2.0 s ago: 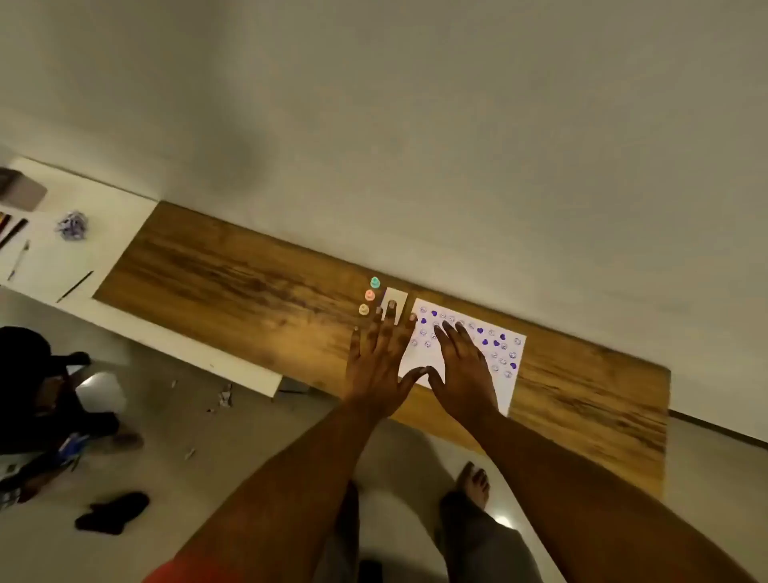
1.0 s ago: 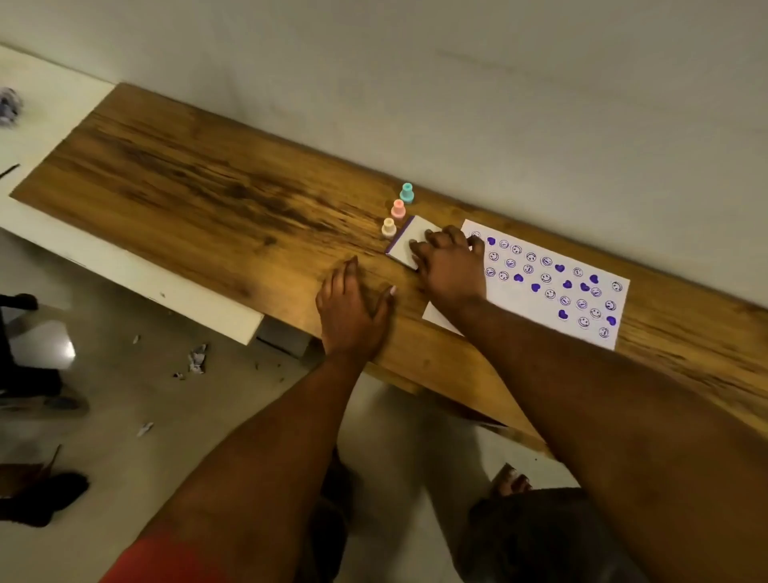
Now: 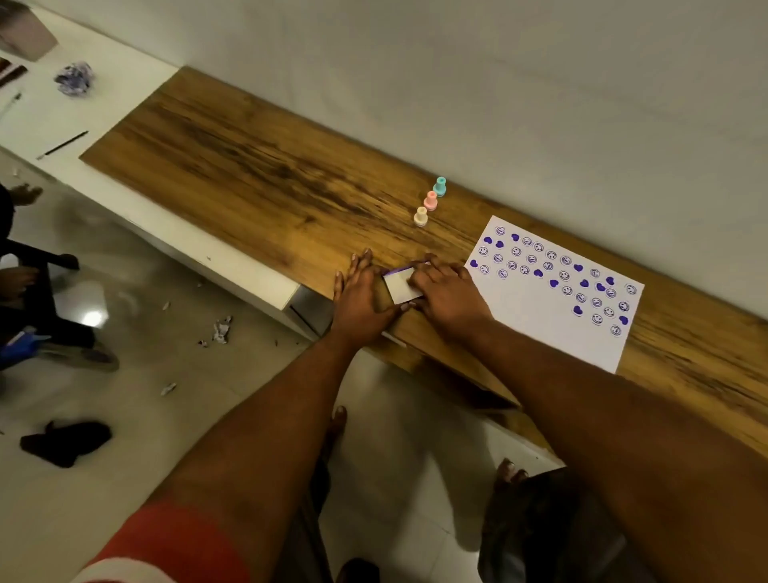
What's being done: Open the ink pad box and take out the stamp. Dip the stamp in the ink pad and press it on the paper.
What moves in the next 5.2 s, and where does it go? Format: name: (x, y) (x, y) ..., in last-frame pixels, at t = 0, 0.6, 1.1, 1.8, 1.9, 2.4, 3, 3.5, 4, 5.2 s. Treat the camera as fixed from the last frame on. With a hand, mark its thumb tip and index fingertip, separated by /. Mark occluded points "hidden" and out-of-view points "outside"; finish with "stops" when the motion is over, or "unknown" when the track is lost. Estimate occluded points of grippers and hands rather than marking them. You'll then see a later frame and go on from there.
purple ink pad box with white lid: (406, 284) (407, 286) (403, 272) (390, 268) (390, 268) (390, 268) (390, 268) (390, 268) (390, 268) (403, 266)
cream stamp: (421, 216) (421, 216) (421, 216) (421, 211) hidden hidden hidden (361, 273) (415, 277) hidden
left hand: (407, 303)/(384, 272) (403, 305)/(386, 270) (404, 304)/(371, 256) (403, 304)/(372, 258) (403, 307)/(369, 257) (350, 266)/(330, 248) (357, 278)/(351, 265) (359, 276)/(357, 265) (375, 284)/(364, 268) (401, 294)/(391, 271)
right hand: (412, 297)/(409, 275) (410, 273)/(406, 266) (402, 257)/(397, 233) (407, 209)/(437, 212) (411, 213)/(434, 207) (359, 230)/(362, 224) (374, 277)/(371, 269) (359, 268)/(366, 258) (413, 271)/(430, 272) (409, 295)/(410, 276)

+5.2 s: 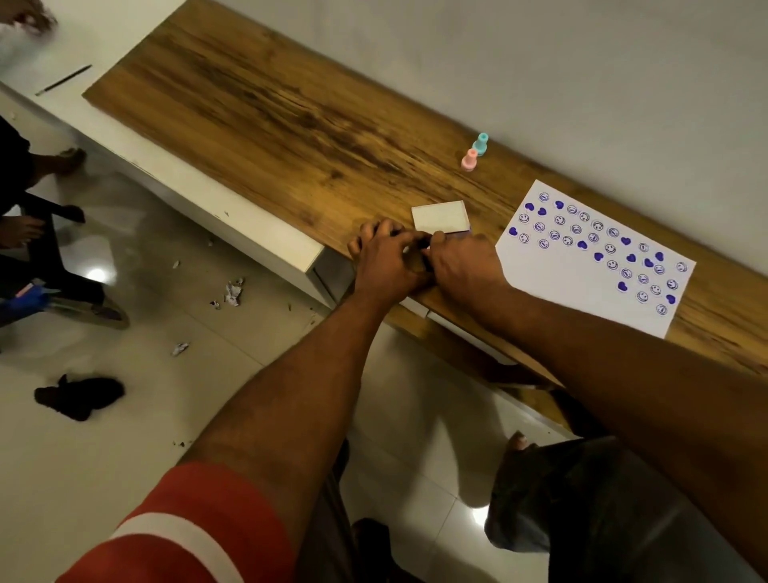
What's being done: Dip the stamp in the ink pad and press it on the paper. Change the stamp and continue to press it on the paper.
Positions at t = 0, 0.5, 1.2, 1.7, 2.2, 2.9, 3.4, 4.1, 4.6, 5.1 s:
cream stamp: hidden hidden (560, 244) hidden hidden hidden (541, 235) (408, 236) (401, 240) (401, 237)
left hand: (435, 261)/(423, 235) (465, 270)/(433, 215) (548, 297)/(528, 259) (549, 296)/(527, 258) (546, 295)/(523, 258) (553, 292)/(535, 248) (423, 246)/(397, 212) (408, 251)/(397, 245) (397, 253)/(394, 240) (400, 251)/(391, 247)
right hand: (442, 262)/(443, 242) (474, 221)/(489, 226) (566, 238)/(581, 248) (580, 209)/(598, 218) (554, 241)/(570, 244) (585, 222)/(590, 235) (540, 232)/(545, 231) (407, 240)/(410, 226) (398, 240)/(404, 231) (392, 242)/(405, 226)

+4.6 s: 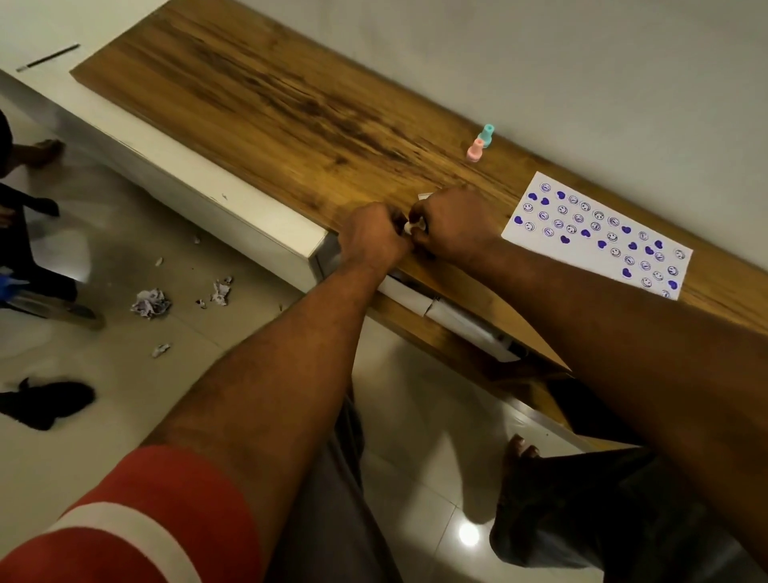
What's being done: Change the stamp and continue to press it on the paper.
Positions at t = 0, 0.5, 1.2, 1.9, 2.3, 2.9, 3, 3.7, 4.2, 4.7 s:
purple ink pad box with white lid: (427, 198) (427, 198) (427, 198) (427, 198) (427, 198) (427, 198) (427, 198) (427, 198) (458, 218) (452, 216)
pink stamp: (475, 150) (475, 150) (473, 146) (398, 180) (396, 189) (393, 196) (394, 197) (463, 213) (489, 231) (476, 231)
pink stamp cap: hidden hidden hidden (393, 187) (391, 197) (388, 203) (388, 207) (383, 223) stops
left hand: (407, 238)/(404, 225) (411, 236)/(402, 230) (433, 219)/(402, 182) (401, 197)/(383, 184) (396, 200)/(383, 189) (396, 204)/(383, 190) (398, 207)/(386, 194) (395, 227)/(381, 210) (477, 240)/(462, 209) (465, 250)/(438, 214)
right hand: (411, 222)/(416, 214) (404, 225)/(416, 210) (470, 144)/(485, 142) (393, 169)/(406, 170) (389, 179)/(401, 178) (385, 188)/(406, 192) (389, 193)/(407, 193) (461, 207)/(471, 204) (495, 220)/(508, 233) (476, 223)/(496, 228)

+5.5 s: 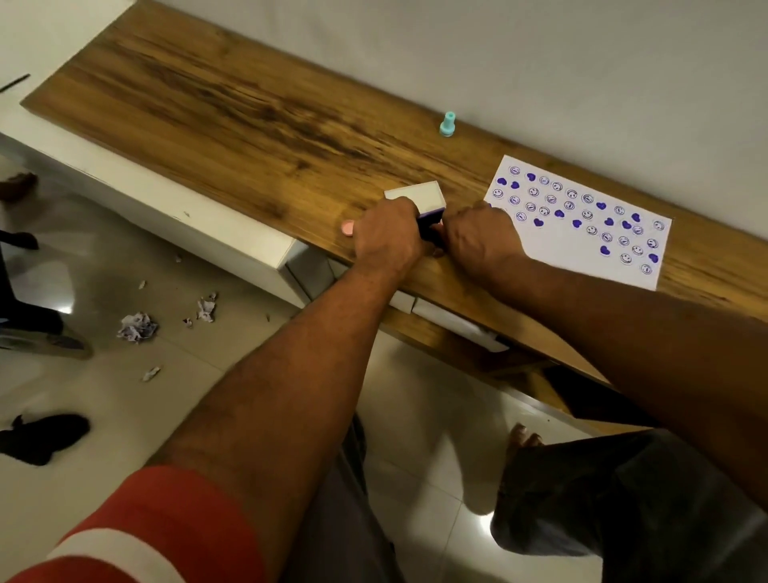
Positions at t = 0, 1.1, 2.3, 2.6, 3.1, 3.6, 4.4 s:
pink stamp: hidden (578, 221) (597, 170) (602, 179) (611, 193) (621, 207) (346, 209)
left hand: (437, 245)/(409, 217) (563, 273)/(538, 219) (569, 271)/(537, 223) (571, 268)/(536, 223) (569, 270)/(537, 226) (540, 249)/(515, 207) (360, 232)/(337, 215)
right hand: (439, 230)/(458, 220) (579, 209)/(586, 237) (601, 163)/(617, 179) (565, 214)/(583, 209) (560, 213)/(573, 219) (624, 199)/(612, 221) (350, 207)/(348, 192)

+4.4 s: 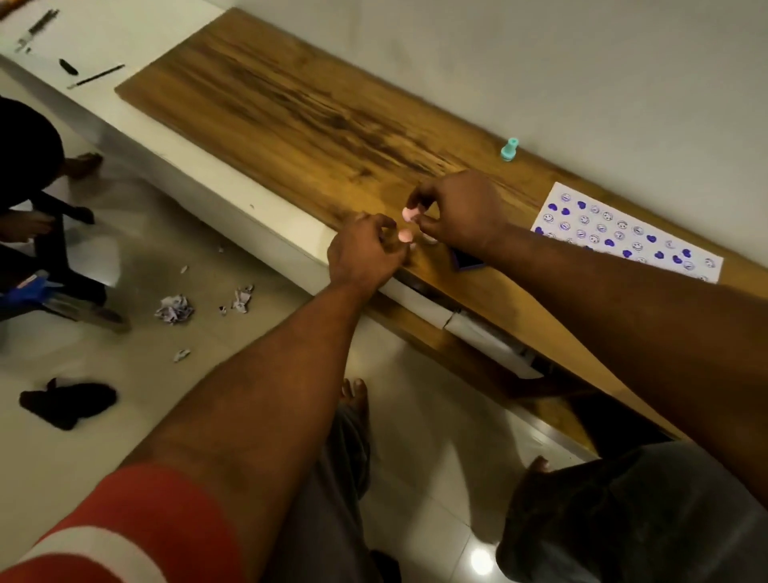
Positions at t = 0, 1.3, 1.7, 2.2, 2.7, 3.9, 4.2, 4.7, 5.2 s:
purple ink pad box with white lid: (466, 257) (466, 257) (466, 257) (466, 257) (466, 257) (466, 257) (466, 257) (477, 231) (479, 230)
pink stamp: (412, 213) (408, 228) stops
teal stamp: (510, 149) (510, 149) (503, 155) (518, 180) (468, 235) (447, 252) (487, 236) (510, 246) (504, 245)
teal stamp cap: hidden hidden hidden hidden (464, 240) (440, 261) (435, 258) hidden hidden
left hand: (415, 238)/(393, 220) (413, 233)/(398, 223) (419, 232)/(388, 199) (416, 229)/(385, 198) (466, 259)/(451, 230) (447, 268)/(434, 247) (443, 264)/(429, 237) (489, 254)/(465, 213) (484, 258)/(461, 229)
right hand: (412, 213)/(410, 199) (414, 188)/(431, 170) (513, 163)/(510, 139) (519, 175)/(534, 163) (468, 220)/(478, 228) (448, 250)/(459, 244) (486, 233)/(502, 239) (513, 240)/(531, 248) (495, 233)/(512, 235)

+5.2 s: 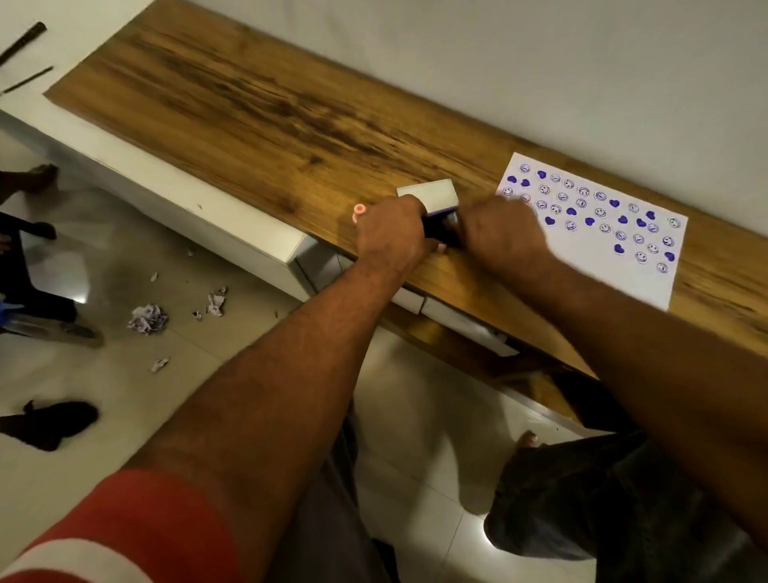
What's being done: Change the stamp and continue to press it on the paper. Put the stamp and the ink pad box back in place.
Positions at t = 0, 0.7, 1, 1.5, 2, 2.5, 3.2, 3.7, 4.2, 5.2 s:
teal stamp: (463, 224) (458, 223) (556, 196) (594, 229) (593, 229) (618, 215) (658, 193) (558, 199) (389, 237) (388, 236)
left hand: (441, 239)/(416, 211) (446, 240)/(418, 206) (509, 236)/(481, 193) (590, 262)/(561, 219) (591, 266)/(558, 219) (590, 262)/(559, 223) (587, 261)/(562, 207) (480, 241)/(461, 200) (391, 247)/(371, 231) (391, 242)/(368, 224)
right hand: (447, 212)/(466, 213) (455, 230)/(471, 222) (557, 187)/(573, 203) (600, 219)/(616, 240) (597, 215)/(614, 226) (589, 229)/(608, 235) (674, 185)/(648, 215) (556, 200)/(561, 188) (389, 238)/(392, 221) (410, 191)/(429, 185)

